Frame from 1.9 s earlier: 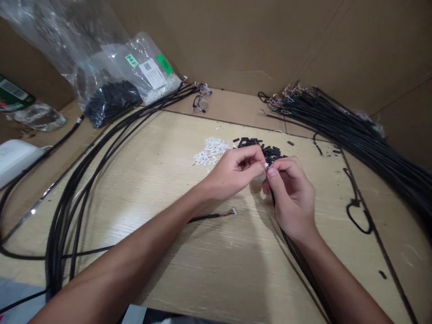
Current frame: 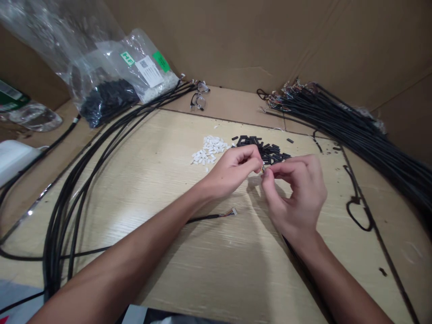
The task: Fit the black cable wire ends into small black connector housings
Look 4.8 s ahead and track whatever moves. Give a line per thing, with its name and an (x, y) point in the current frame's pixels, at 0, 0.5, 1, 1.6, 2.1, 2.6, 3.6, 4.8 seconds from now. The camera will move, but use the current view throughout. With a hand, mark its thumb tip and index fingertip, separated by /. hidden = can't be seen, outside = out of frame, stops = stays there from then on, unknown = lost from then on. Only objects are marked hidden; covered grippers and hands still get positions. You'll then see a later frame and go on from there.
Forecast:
black cable with white connector: (289, 247) (291, 250) (291, 252) (291, 254) (291, 257) (292, 257) (289, 249) (285, 246)
left hand: (261, 164)/(254, 172) (262, 165)/(254, 171) (261, 164)/(256, 171) (263, 165)/(256, 171) (261, 168)/(254, 173) (265, 166)/(255, 171) (265, 167)/(256, 171) (275, 165)/(261, 172)

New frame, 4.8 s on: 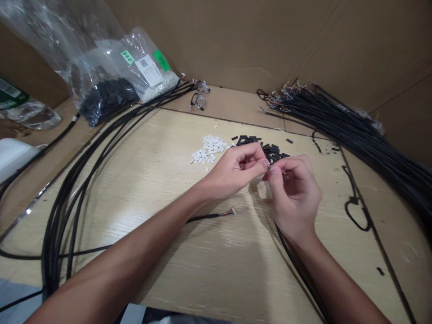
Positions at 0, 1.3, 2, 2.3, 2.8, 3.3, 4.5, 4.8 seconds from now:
black cable with white connector: (285, 245) (291, 234) (289, 235) stops
left hand: (276, 165)/(261, 171) (287, 162)/(265, 168) (287, 159)/(263, 169) (288, 160)/(263, 169) (287, 160)/(264, 169) (283, 159)/(265, 168) (270, 157)/(260, 167) (283, 154)/(259, 165)

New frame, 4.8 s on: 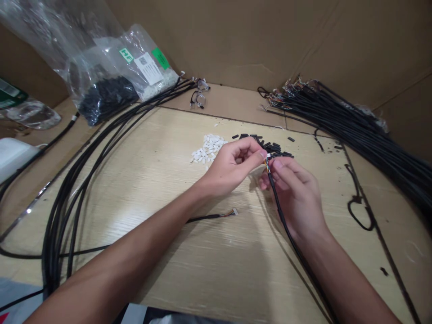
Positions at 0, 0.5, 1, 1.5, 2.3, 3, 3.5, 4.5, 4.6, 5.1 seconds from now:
black cable with white connector: (288, 234) (289, 234) (290, 247) (292, 255) (293, 259) (291, 250) (288, 240) (288, 246) (289, 247) (293, 256)
left hand: (284, 152)/(259, 163) (287, 151)/(260, 164) (288, 161)/(259, 167) (270, 162)/(257, 170) (263, 162)/(253, 171) (267, 165)/(259, 171) (267, 160)/(258, 167) (266, 163)/(256, 168) (265, 161)/(255, 167) (261, 162)/(254, 168)
right hand: (270, 161)/(267, 168) (272, 160)/(269, 170) (275, 166)/(274, 172) (277, 166)/(273, 171) (272, 168)/(269, 172) (272, 166)/(270, 171) (269, 166)/(267, 172) (273, 169)/(272, 175) (273, 168)/(273, 175) (271, 169)/(267, 173)

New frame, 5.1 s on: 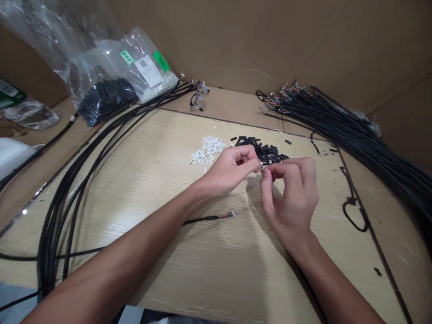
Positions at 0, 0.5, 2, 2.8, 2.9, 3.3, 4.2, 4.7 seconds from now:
black cable with white connector: (289, 257) (290, 259) (285, 232) (281, 233) (270, 234) (263, 259) hidden hidden
left hand: (258, 164)/(251, 170) (257, 165)/(251, 170) (272, 145)/(259, 156) (251, 125)/(248, 131) (239, 117)/(236, 126) (231, 108)/(230, 120) unknown
right hand: (268, 171)/(264, 175) (266, 171)/(263, 175) (264, 161)/(259, 174) (252, 174)/(243, 187) (246, 182)/(235, 192) (242, 203)/(241, 216) (247, 187)/(233, 189) unknown

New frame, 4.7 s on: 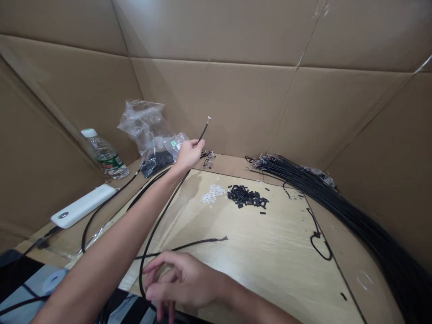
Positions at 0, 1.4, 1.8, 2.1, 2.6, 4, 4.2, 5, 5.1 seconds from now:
black cable with white connector: (159, 220) (148, 200) (149, 195) (142, 201) (142, 201) hidden hidden hidden hidden
black cable with bare wire ends: hidden hidden hidden hidden hidden (400, 113) (394, 119) (365, 147) (328, 216)
left hand: (204, 141)/(203, 150) (178, 167)/(179, 165) (179, 171)/(180, 171) (209, 181)/(204, 185) (241, 207)/(241, 207) (246, 209)/(247, 213) (246, 207)/(248, 210) (244, 197)/(246, 202) (244, 194)/(245, 199)
right hand: (140, 310)/(142, 277) (295, 191)/(291, 190) (301, 196)/(298, 194) (301, 196)/(299, 194) (300, 195)/(297, 194) (403, 117)/(389, 114) unknown

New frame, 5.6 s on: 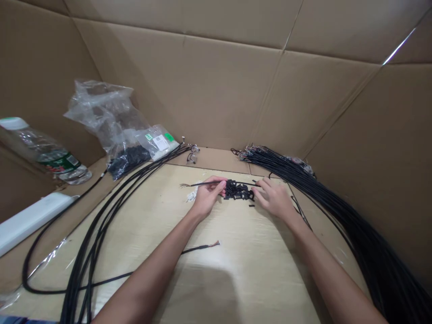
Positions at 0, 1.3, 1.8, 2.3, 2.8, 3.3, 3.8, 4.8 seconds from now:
black cable with bare wire ends: (280, 193) (281, 224) (280, 224) (279, 224) (280, 223) stops
small black housing sleeve: hidden (228, 190) (232, 193) (236, 191) (237, 192) (238, 190) (237, 192) (237, 194)
left hand: (229, 182)/(226, 182) (229, 187)/(229, 189) (234, 193)/(232, 192) (240, 191)/(241, 190) stops
right hand: (254, 189)/(254, 192) (244, 193)/(239, 191) (243, 193)/(239, 197) (240, 195)/(237, 199) (239, 195)/(237, 199) (243, 194)/(240, 198) (242, 194)/(240, 199) (240, 195)/(239, 201)

